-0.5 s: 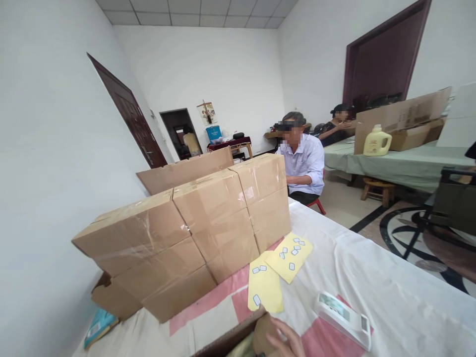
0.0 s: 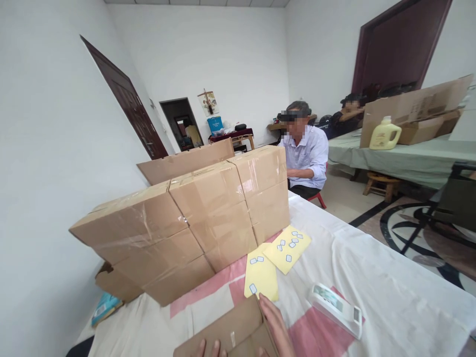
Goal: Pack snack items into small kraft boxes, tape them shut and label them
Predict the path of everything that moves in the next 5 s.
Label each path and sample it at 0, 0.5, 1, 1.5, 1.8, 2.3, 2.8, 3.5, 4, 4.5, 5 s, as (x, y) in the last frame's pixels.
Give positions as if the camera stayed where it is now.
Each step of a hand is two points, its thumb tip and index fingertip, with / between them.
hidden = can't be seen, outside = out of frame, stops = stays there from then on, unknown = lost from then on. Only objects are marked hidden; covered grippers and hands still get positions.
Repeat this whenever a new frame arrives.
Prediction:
small kraft box: (227, 337) (225, 336) (243, 299) stops
white tape dispenser: (336, 308) (336, 308) (336, 308) (327, 303) (324, 303) (324, 301) (327, 301) (326, 299) (326, 304) stops
right hand: (259, 338)/(259, 302) (301, 338)/(293, 314) (365, 318)/(357, 312) (338, 305)/(333, 314) (327, 301)/(337, 315) (333, 299)/(346, 311) (346, 319)/(363, 337) (340, 317)/(369, 347) (339, 316)/(363, 348) (346, 326)/(366, 353) (340, 327)/(354, 347)

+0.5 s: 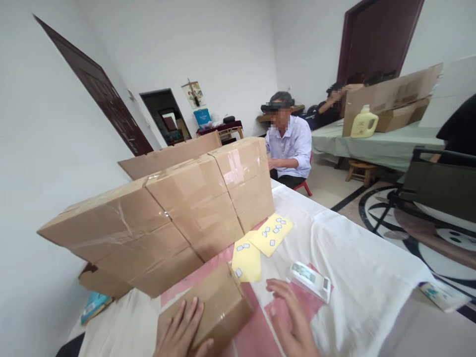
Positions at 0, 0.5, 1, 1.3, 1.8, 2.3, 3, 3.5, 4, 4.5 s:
small kraft box: (207, 312) (214, 277) stops
white tape dispenser: (311, 281) (311, 281) (301, 275) (299, 276) (300, 275) (301, 274) (300, 273) (301, 276) stops
left hand: (203, 335)/(204, 305) (288, 313)/(287, 288) (293, 259)/(296, 253) (301, 271)/(293, 252) (310, 298)/(288, 252) (312, 292)/(290, 248) (313, 291)/(291, 248) (312, 293)/(291, 249) (316, 298)/(292, 250) (315, 299)/(291, 251)
right hand: (273, 305)/(267, 286) (330, 283)/(325, 279) (309, 276)/(305, 284) (302, 274)/(309, 285) (306, 271)/(316, 280) (315, 286)/(327, 298) (311, 285)/(332, 306) (309, 285)/(328, 308) (314, 291)/(330, 311) (311, 294)/(322, 308)

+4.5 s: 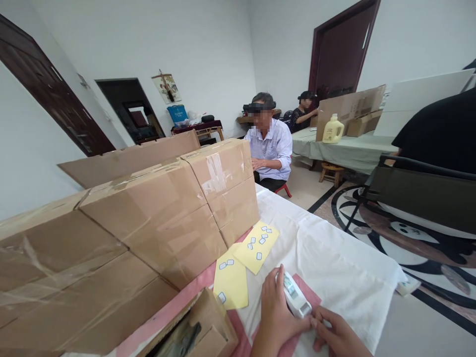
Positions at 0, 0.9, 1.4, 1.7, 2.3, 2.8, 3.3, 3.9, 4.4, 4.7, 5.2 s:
small kraft box: (193, 333) (193, 333) (193, 333) (193, 333) outside outside outside outside outside (186, 341) (186, 341)
strip of clear tape: (315, 319) outside outside outside outside outside outside outside outside (197, 338) (197, 338)
left hand: (310, 321)/(281, 266) outside outside outside outside outside outside outside/(146, 332) (144, 352)/(153, 342) unknown
right hand: (306, 318)/(317, 331) outside outside outside/(228, 341) outside/(160, 340) outside/(160, 340) outside/(160, 340) outside/(162, 340) outside/(176, 342) (267, 246)/(259, 244) (263, 244)/(260, 243)

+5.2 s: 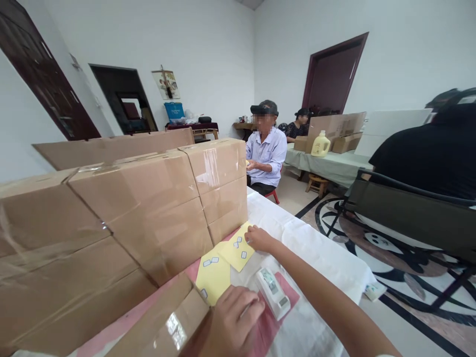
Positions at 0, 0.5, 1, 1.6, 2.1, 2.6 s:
small kraft box: (164, 325) (164, 325) outside outside outside outside
blue-bordered label sticker: (248, 232) (251, 237) (225, 257) (202, 322) outside outside
left hand: (248, 308)/(256, 304) (246, 290)/(251, 294) (176, 350)/(186, 324) outside/(153, 352) outside/(153, 352) outside/(159, 349)
right hand: (249, 243)/(246, 242) (245, 239)/(247, 236) (218, 263)/(221, 251) (197, 327)/(202, 318) outside outside

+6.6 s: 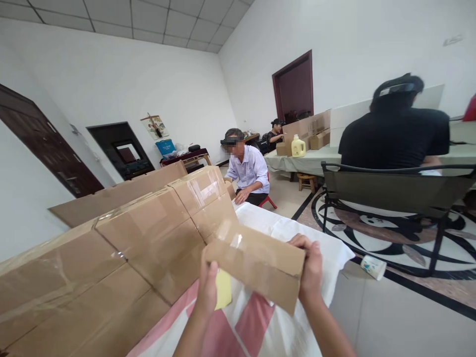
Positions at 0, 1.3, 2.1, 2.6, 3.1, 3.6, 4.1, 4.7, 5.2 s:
small kraft box: (254, 264) (255, 206) (257, 199) (257, 199) (257, 209) stops
left hand: (213, 260)/(213, 245) (211, 270)/(207, 261) (270, 215)/(269, 211) (246, 221)/(248, 229) (239, 248)/(237, 247) (247, 196)/(246, 191) (250, 196)/(249, 196) (252, 198)/(251, 197) (252, 202)/(251, 201)
right hand: (314, 240)/(292, 253) (278, 200)/(275, 209) (285, 196)/(279, 198) (262, 194)/(259, 199) (260, 205)/(261, 200) (260, 205)/(260, 201) (260, 207)/(261, 203) (260, 209)/(261, 207) (261, 211)/(262, 208)

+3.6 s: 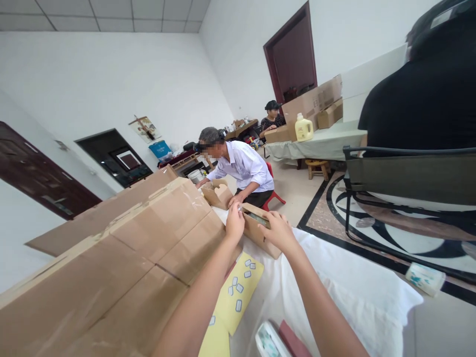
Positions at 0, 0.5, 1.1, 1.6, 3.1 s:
left hand: (242, 209)/(240, 202) (246, 208)/(245, 207) (251, 209)/(249, 207) (251, 215)/(250, 213) (257, 224)/(253, 219)
right hand: (259, 225)/(260, 217) (260, 227)/(261, 220) (261, 229)/(263, 225) (263, 232)/(263, 226) (262, 249)/(259, 227)

